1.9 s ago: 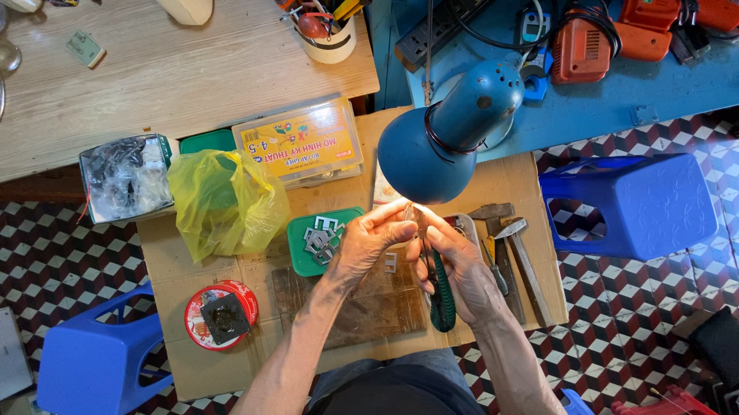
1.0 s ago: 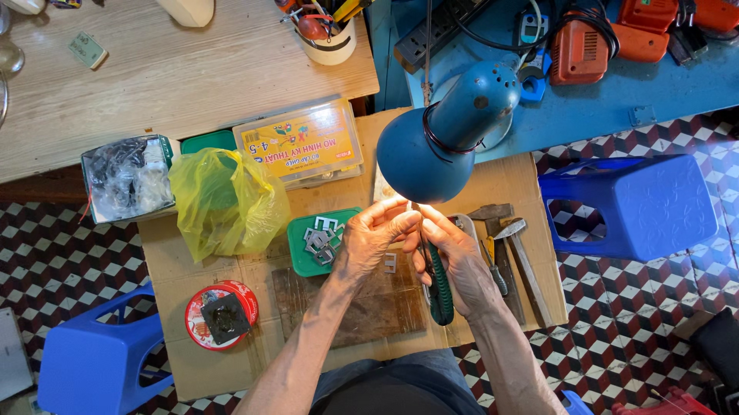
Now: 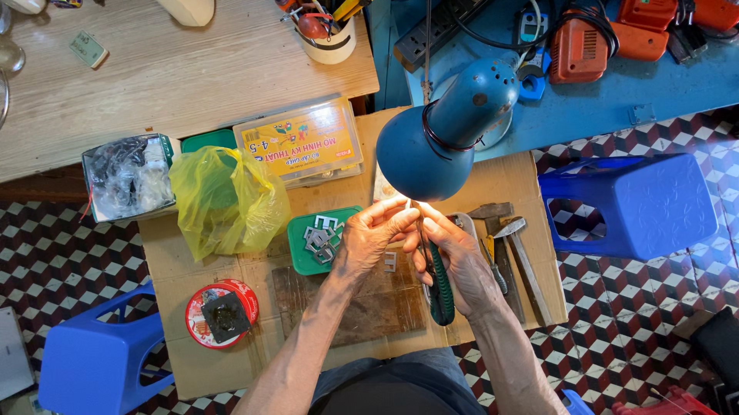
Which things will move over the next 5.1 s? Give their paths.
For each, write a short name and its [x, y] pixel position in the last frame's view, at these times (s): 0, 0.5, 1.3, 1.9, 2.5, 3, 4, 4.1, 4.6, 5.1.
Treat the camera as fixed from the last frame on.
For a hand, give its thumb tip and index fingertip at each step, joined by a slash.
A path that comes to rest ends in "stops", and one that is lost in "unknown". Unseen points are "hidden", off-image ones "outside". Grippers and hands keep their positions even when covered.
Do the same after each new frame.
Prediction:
green-handled utility knife: [440, 280] [440, 280] [441, 278] [442, 281] [443, 285] [446, 295] [445, 292] stops
right hand: [434, 222]/[412, 203] [434, 222]/[412, 203] [436, 221]/[415, 201] [436, 222]/[416, 201] [437, 224]/[416, 208] [444, 233]/[423, 211] [434, 247]/[424, 219] [434, 247]/[425, 219] [436, 238]/[424, 213] [437, 239]/[427, 211]

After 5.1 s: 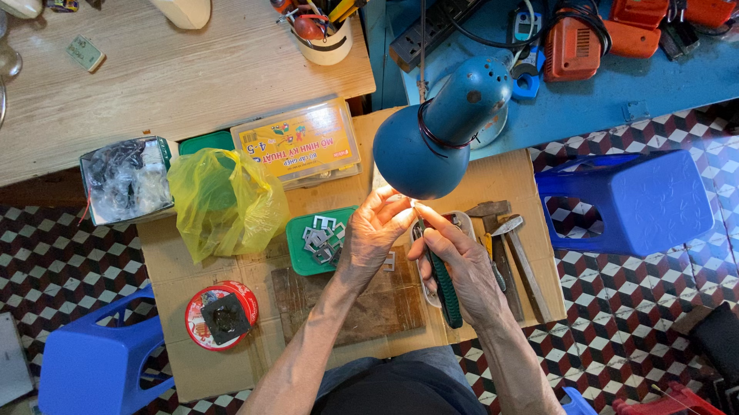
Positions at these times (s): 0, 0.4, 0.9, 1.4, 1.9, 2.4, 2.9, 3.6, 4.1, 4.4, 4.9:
right hand: [433, 235]/[423, 208] [432, 235]/[422, 209] [433, 233]/[421, 209] [430, 237]/[420, 212] [430, 238]/[421, 211] [430, 239]/[423, 211] [429, 239]/[420, 214] [428, 240]/[419, 214] [431, 235]/[419, 210] [424, 225]/[408, 204] [421, 224]/[407, 202]

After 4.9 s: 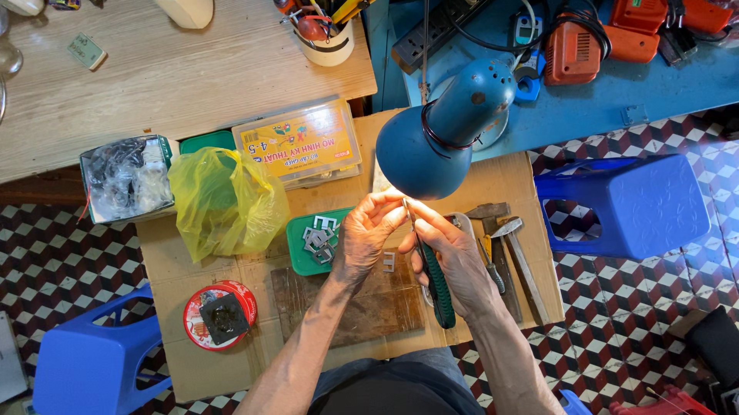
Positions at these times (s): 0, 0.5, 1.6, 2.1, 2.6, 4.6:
green-handled utility knife: [436, 281] [437, 283] [451, 289] hidden hidden [548, 326]
small E-shaped metal plate: [405, 202] [405, 200] [380, 286] [423, 259] [467, 232] [511, 307]
left hand: [399, 212]/[401, 196] [400, 211]/[401, 194] [377, 239]/[384, 231] [440, 194]/[443, 185] [462, 236]/[466, 231] [510, 296]/[494, 281]
right hand: [423, 225]/[409, 203] [424, 225]/[409, 203] [449, 256]/[453, 247] [530, 234]/[535, 218] outside unknown

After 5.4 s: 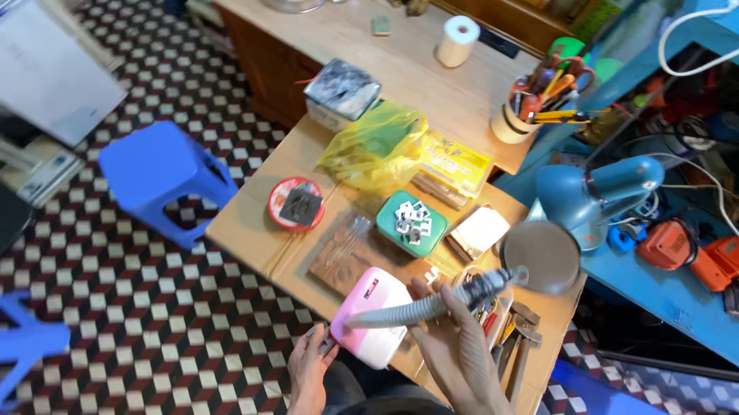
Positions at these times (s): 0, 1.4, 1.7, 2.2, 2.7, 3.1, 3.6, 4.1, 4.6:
small E-shaped metal plate: [326, 345] [379, 345] [388, 364] [398, 376] [428, 335] hidden hidden hidden hidden
gooseneck magnifier with pink base: [416, 309] [578, 361] [588, 344] [558, 319] [557, 296] [563, 306] [561, 314] [580, 323] [576, 319]
left hand: [318, 332]/[322, 331] [388, 337]/[387, 336] [397, 356]/[394, 354] [407, 364]/[405, 363] [439, 341]/[436, 335] [443, 337]/[436, 332] [431, 353]/[425, 353] [506, 306]/[495, 302] [525, 280]/[524, 261]
right hand: [448, 298]/[435, 293] [613, 389]/[622, 365] [630, 365]/[643, 356] [589, 329]/[606, 325] [590, 312]/[596, 305] [587, 320]/[589, 313] [604, 320]/[606, 313] [631, 329]/[637, 318] [624, 319]/[633, 308]

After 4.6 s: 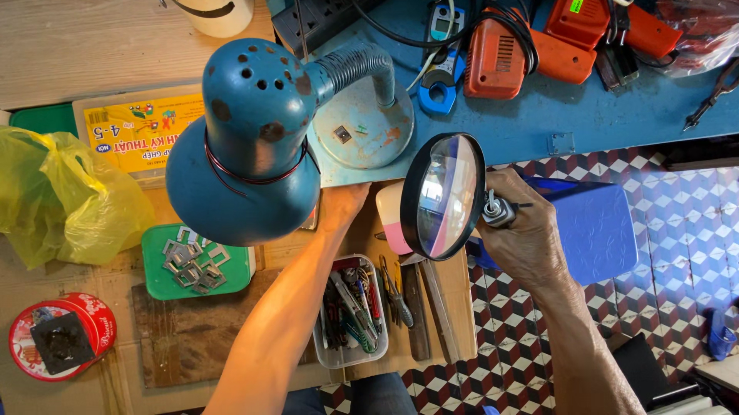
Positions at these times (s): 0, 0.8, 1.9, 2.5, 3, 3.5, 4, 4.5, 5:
small E-shaped metal plate: hidden hidden hidden hidden [262, 285] [235, 245] [215, 252] hidden hidden
gooseneck magnifier with pink base: [435, 203] [381, 272] [336, 294] [323, 297] [293, 279] [299, 247] [329, 232] [320, 249] [317, 270]
left hand: [375, 171]/[361, 146] [345, 245]/[336, 230] [285, 277]/[287, 262] [259, 294]/[266, 287] [252, 268]/[275, 254] [229, 228]/[251, 219] [208, 219]/[227, 221] [250, 290]/[260, 296] [265, 331]/[266, 329]
right hand: [462, 210]/[466, 187] [423, 255]/[424, 247] [384, 280]/[366, 269] [366, 275]/[352, 260] [355, 258]/[339, 227] [363, 231]/[352, 205] [391, 222]/[408, 180] [407, 222]/[428, 187] [407, 226]/[436, 192]

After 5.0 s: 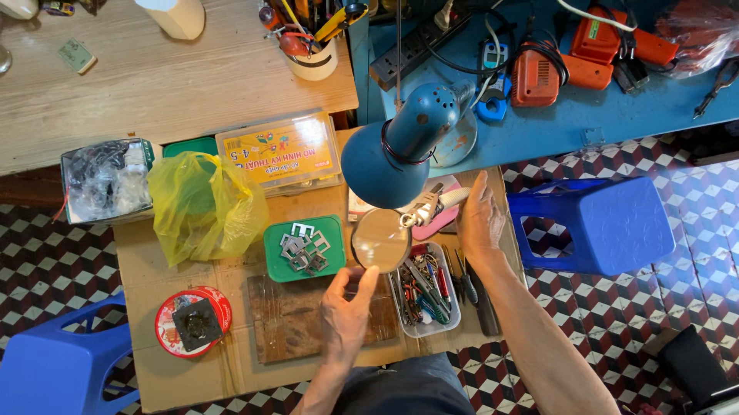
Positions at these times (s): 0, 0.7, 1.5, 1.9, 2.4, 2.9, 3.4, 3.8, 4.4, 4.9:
small E-shaped metal plate: hidden [348, 265] [359, 230] [358, 229] [358, 232] [354, 230] [355, 231] [356, 240] stops
left hand: [372, 273]/[369, 277] [337, 253]/[353, 244] [360, 233]/[358, 211] [353, 229]/[363, 212] [348, 224]/[353, 213] [345, 219]/[356, 216] [346, 220]/[353, 210] [350, 233]/[353, 221] stops
right hand: [464, 203]/[486, 170] [470, 202]/[479, 188] [370, 226]/[363, 223] [363, 225]/[358, 218] [360, 225]/[356, 216] [359, 232]/[355, 219] [359, 231]/[356, 221] [364, 242]/[359, 233] [365, 253]/[360, 241] [364, 253]/[360, 242]

